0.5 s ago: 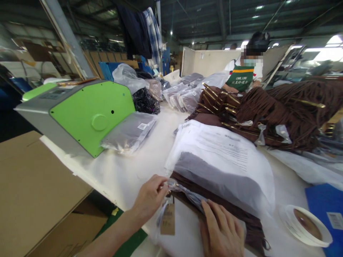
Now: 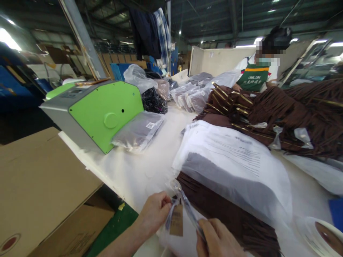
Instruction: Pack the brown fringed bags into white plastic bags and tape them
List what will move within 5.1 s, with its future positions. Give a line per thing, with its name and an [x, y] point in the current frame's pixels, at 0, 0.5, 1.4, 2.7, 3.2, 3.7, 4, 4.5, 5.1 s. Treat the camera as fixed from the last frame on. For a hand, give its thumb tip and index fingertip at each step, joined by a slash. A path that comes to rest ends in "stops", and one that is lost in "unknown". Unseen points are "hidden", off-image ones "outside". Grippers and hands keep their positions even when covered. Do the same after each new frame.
brown fringed bag with wrapped strap and tag: [225, 201] [225, 197] [222, 195] [230, 199] [231, 203] [232, 205] [230, 204] [230, 205] [233, 203]
left hand: [170, 205]/[170, 208] [172, 196]/[174, 203] [181, 210]/[182, 211] [161, 209]/[161, 208] [154, 178]/[161, 182] [198, 196]/[200, 199] [196, 195]/[199, 200] [197, 193]/[202, 182] [196, 182]/[198, 177]
right hand: [202, 229]/[197, 226] [170, 222]/[177, 207] [187, 214]/[184, 208] [198, 216]/[192, 207] [208, 232]/[195, 211] [204, 234]/[198, 214] stops

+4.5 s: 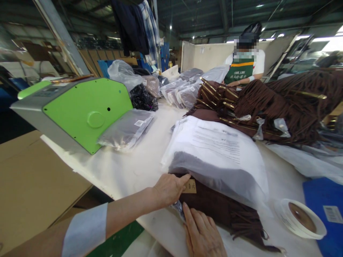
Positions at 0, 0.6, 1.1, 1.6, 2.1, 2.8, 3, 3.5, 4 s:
brown fringed bag with wrapped strap and tag: [214, 194] [217, 192] [214, 188] [213, 180] [215, 171] [216, 171] [215, 171] [215, 171] [216, 166]
translucent white plastic bag: [215, 158] [217, 157] [216, 158] [216, 158] [214, 155] [211, 153] [210, 154] [208, 157] [209, 157]
left hand: [184, 186]/[189, 175] [181, 175]/[184, 170] [171, 176]/[176, 179] [165, 164]/[168, 162] [168, 161]/[171, 165] [194, 178]/[205, 176] [198, 180]/[211, 178] [220, 205]/[232, 184] [216, 178]/[231, 174]
right hand: [190, 223]/[185, 205] [189, 225]/[184, 207] [197, 215]/[188, 196] [196, 201]/[192, 185] [201, 185]/[196, 173] [211, 193]/[206, 180] [256, 207]/[260, 193] [271, 201]/[256, 198] [272, 209]/[261, 214]

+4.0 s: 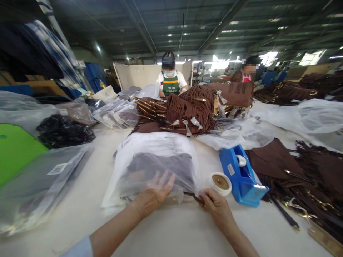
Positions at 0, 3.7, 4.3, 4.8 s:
brown fringed bag with wrapped strap and tag: [160, 177] hidden [153, 166] [155, 164]
left hand: [164, 188]/[174, 177] [117, 202]/[119, 201] [134, 198]/[143, 187] [127, 204]/[131, 199]

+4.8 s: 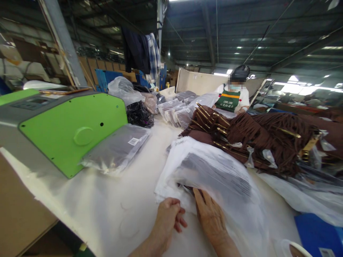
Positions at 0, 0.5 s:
left hand: [176, 204]/[179, 201] [168, 184]/[164, 179]
right hand: [204, 202]/[195, 190] [195, 200]/[195, 186]

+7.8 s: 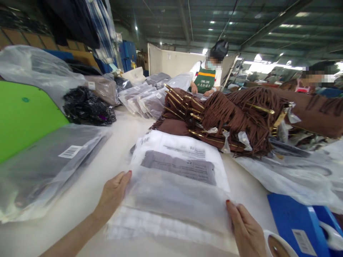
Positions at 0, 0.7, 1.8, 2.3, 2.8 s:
strip of clear tape: hidden hidden hidden outside [237, 228]
left hand: [129, 172]/[124, 185] [159, 184]/[164, 170] [178, 188]/[187, 179] [180, 192]/[187, 180] [184, 196]/[189, 179]
right hand: [226, 201]/[229, 215] [217, 194]/[218, 211] outside outside [241, 240]/[242, 241]

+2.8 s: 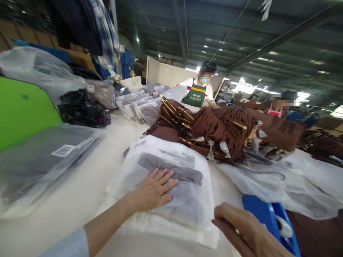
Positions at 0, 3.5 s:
translucent white plastic bag: [167, 182] [153, 177]
strip of clear tape: [214, 218] [141, 176]
left hand: [173, 197]/[179, 182] [133, 171]/[128, 176]
right hand: [216, 226]/[217, 229] [145, 179]/[149, 185]

